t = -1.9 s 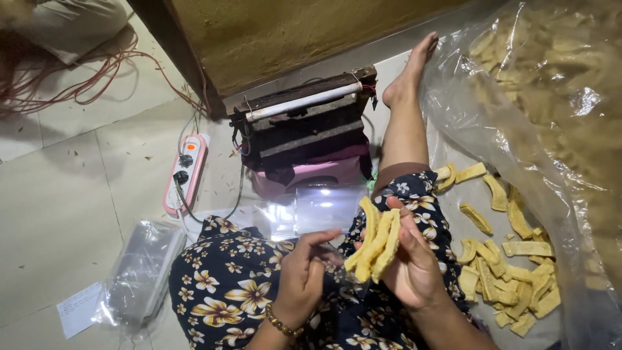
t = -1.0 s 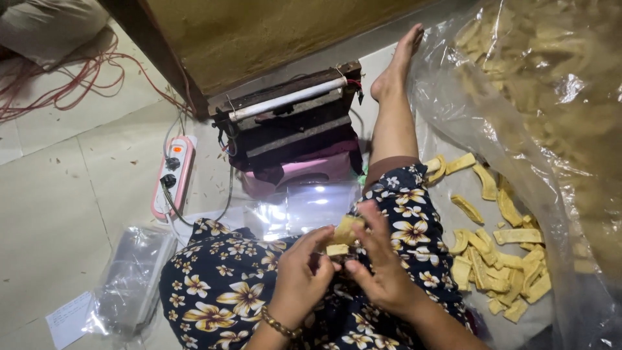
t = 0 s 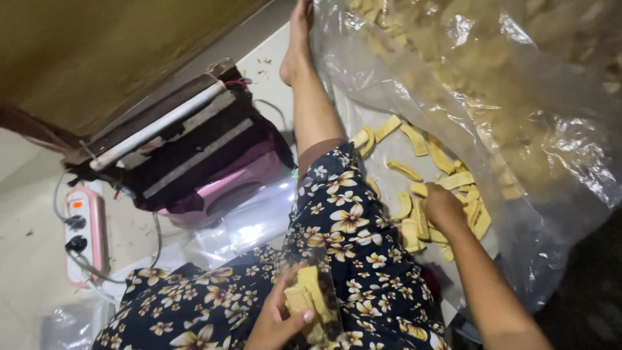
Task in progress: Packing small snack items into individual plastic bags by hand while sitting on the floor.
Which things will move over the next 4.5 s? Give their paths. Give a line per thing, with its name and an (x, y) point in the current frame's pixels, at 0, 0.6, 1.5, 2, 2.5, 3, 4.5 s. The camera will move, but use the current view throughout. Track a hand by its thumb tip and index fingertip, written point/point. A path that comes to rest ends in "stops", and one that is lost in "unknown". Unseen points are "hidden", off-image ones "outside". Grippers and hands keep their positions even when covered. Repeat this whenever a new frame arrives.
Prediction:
small clear plastic bag: (311, 301) (300, 295) (329, 257) (331, 268) (323, 260) (312, 244) (290, 251)
bunch of yellow snack sticks: (309, 301) (296, 297) hidden hidden hidden hidden hidden
left hand: (310, 313)/(304, 266) (297, 304)/(285, 262) (326, 298)/(310, 249) (288, 297)/(287, 284) (271, 302)/(266, 299) (246, 259)/(248, 256) (195, 252)/(195, 245)
right hand: (421, 197)/(425, 191) (417, 196)/(414, 195) (354, 235)/(322, 209) (341, 270)/(332, 270) (344, 266)/(336, 269) (304, 232)/(290, 231) (235, 221)/(236, 223)

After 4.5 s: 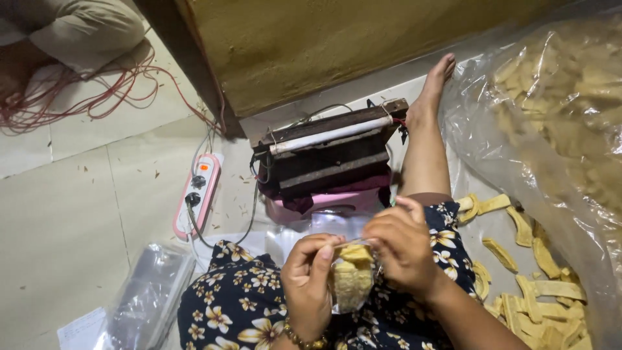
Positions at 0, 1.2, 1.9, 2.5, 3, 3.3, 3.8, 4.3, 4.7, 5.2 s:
small clear plastic bag: (352, 276) (298, 326) (148, 108) stops
small clear plastic bag: hidden hidden (297, 242) (396, 305) (380, 298) (375, 298) (314, 286) (390, 303) (364, 309) (369, 320)
bunch of yellow snack sticks: hidden hidden hidden (498, 273) (500, 269) (500, 267) (511, 258) (433, 290) (461, 252) (440, 279)
left hand: (331, 249)/(333, 243) outside/(225, 311) (339, 260)/(327, 235) (389, 314)/(401, 315) (384, 314)/(368, 259) (359, 288)/(358, 290) (305, 283)/(304, 270) (403, 326)/(384, 274) (352, 304)/(340, 273) (367, 310)/(365, 270)
right hand: (369, 237)/(366, 238) (326, 334)/(302, 312) (499, 271)/(505, 250) (496, 288)/(517, 267) (502, 273)/(511, 258) (497, 280)/(506, 256) (499, 263)/(511, 257) (431, 300)/(415, 263) (463, 256)/(451, 226) (437, 299)/(440, 235)

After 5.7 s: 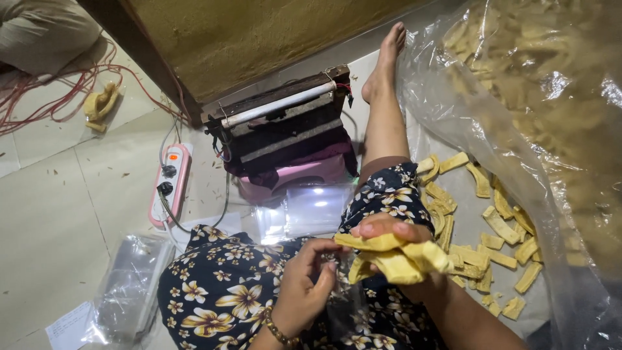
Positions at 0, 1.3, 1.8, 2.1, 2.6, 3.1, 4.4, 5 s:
small clear plastic bag: (345, 292) (332, 287) (323, 272) (325, 269) (342, 291) (362, 293) (339, 316) (340, 325)
bunch of yellow snack sticks: (392, 257) (336, 278) (327, 260) (325, 250) (341, 282) (362, 284) hidden hidden
yellow snack stick: hidden hidden hidden (448, 190) (448, 190) (435, 183) (341, 289) hidden
left hand: (332, 268)/(338, 246) (316, 275)/(330, 244) (315, 259)/(319, 227) (316, 269)/(327, 237) (349, 286)/(349, 255) (359, 279)/(363, 252) (347, 317)/(340, 262) (346, 309)/(350, 278)
right hand: (396, 270)/(400, 231) (364, 271)/(338, 237) (334, 287)/(325, 251) (328, 299)/(326, 259) (426, 223)/(410, 199) (442, 198)/(441, 187) (357, 285)/(348, 278) (353, 294)/(350, 296)

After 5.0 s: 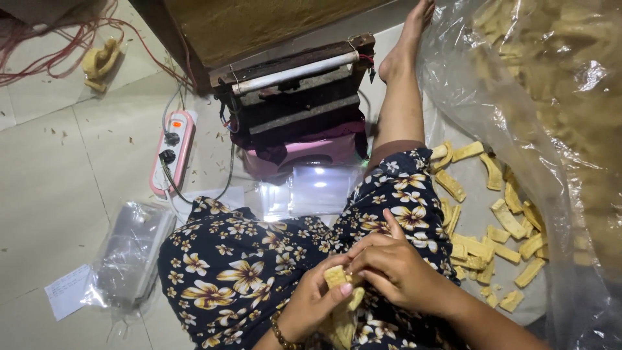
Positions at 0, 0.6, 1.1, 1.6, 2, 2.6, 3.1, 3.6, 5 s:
small clear plastic bag: (344, 303) (346, 273) (350, 262) (345, 240) (319, 155) (317, 151) (316, 199) (331, 250) (126, 53)
left hand: (351, 288)/(356, 259) (330, 262)/(345, 247) (322, 253)/(321, 255) (312, 240)/(317, 230) (277, 105)/(278, 109) (267, 98)/(269, 98) (296, 164)/(296, 160) (275, 225)/(278, 222) (309, 208)/(297, 189)
right hand: (360, 274)/(356, 276) (378, 245)/(366, 240) (384, 247)/(386, 250) (373, 239)/(361, 233) (330, 92)/(328, 92) (325, 88)/(324, 88) (309, 157)/(304, 154) (351, 199)/(343, 207) (449, 204)/(449, 191)

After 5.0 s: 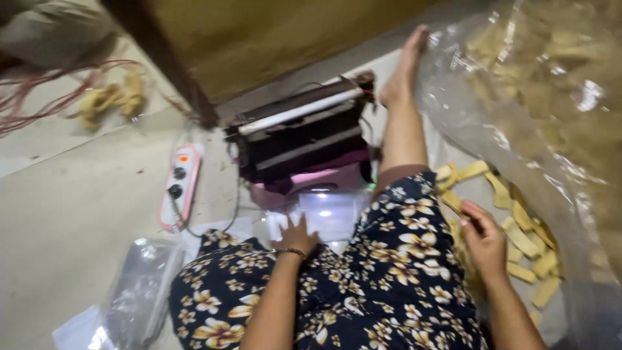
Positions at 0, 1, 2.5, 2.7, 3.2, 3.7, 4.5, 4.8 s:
small clear plastic bag: (287, 224) (305, 225) (343, 298) (365, 275) (358, 268) (360, 270) (359, 278) (350, 302)
bunch of yellow snack sticks: hidden (473, 230) (403, 293) (423, 277) (426, 264) stops
left hand: (318, 236)/(305, 216) (291, 226)/(288, 218) (364, 320)/(349, 283) (333, 305)/(338, 297) (317, 305)/(312, 281) (320, 308)/(317, 287) (325, 307)/(320, 299) (318, 304)/(321, 290)
right hand: (460, 228)/(459, 215) (471, 235)/(476, 230) (404, 313)/(380, 265) (425, 281)/(406, 235) (430, 261)/(416, 223) stops

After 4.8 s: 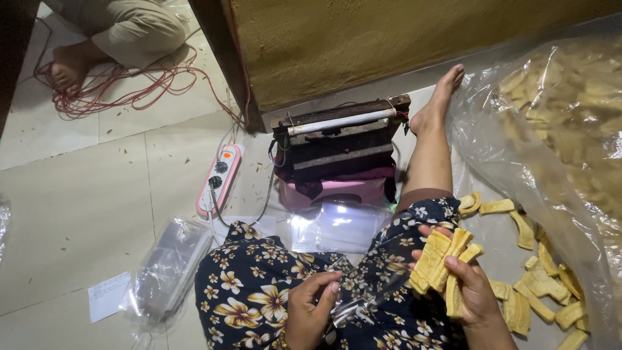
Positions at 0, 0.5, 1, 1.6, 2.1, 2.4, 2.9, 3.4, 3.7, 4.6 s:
small clear plastic bag: (367, 290) (359, 290) (356, 302) (361, 310) (363, 307) (373, 313) (371, 327) (378, 331) (376, 331) (364, 308)
bunch of yellow snack sticks: (444, 266) (446, 266) (444, 267) (445, 273) (431, 270) (423, 272) (395, 323) (399, 325) (390, 321) (362, 311)
left hand: (337, 287)/(341, 275) (339, 289)/(341, 263) (335, 301)/(345, 293) (345, 305)/(358, 301) (348, 310)/(363, 304) (362, 313)/(374, 306) (366, 321)/(377, 294) (363, 329)/(376, 305) (366, 331)/(375, 295) (374, 331)/(368, 265)
right hand: (447, 263)/(440, 228) (450, 263)/(442, 228) (452, 264)/(439, 230) (451, 267)/(432, 236) (450, 257)/(426, 233) (434, 275)/(427, 234) outside/(398, 336) (378, 341)/(390, 311) (378, 333)/(375, 309) (384, 322)/(377, 316)

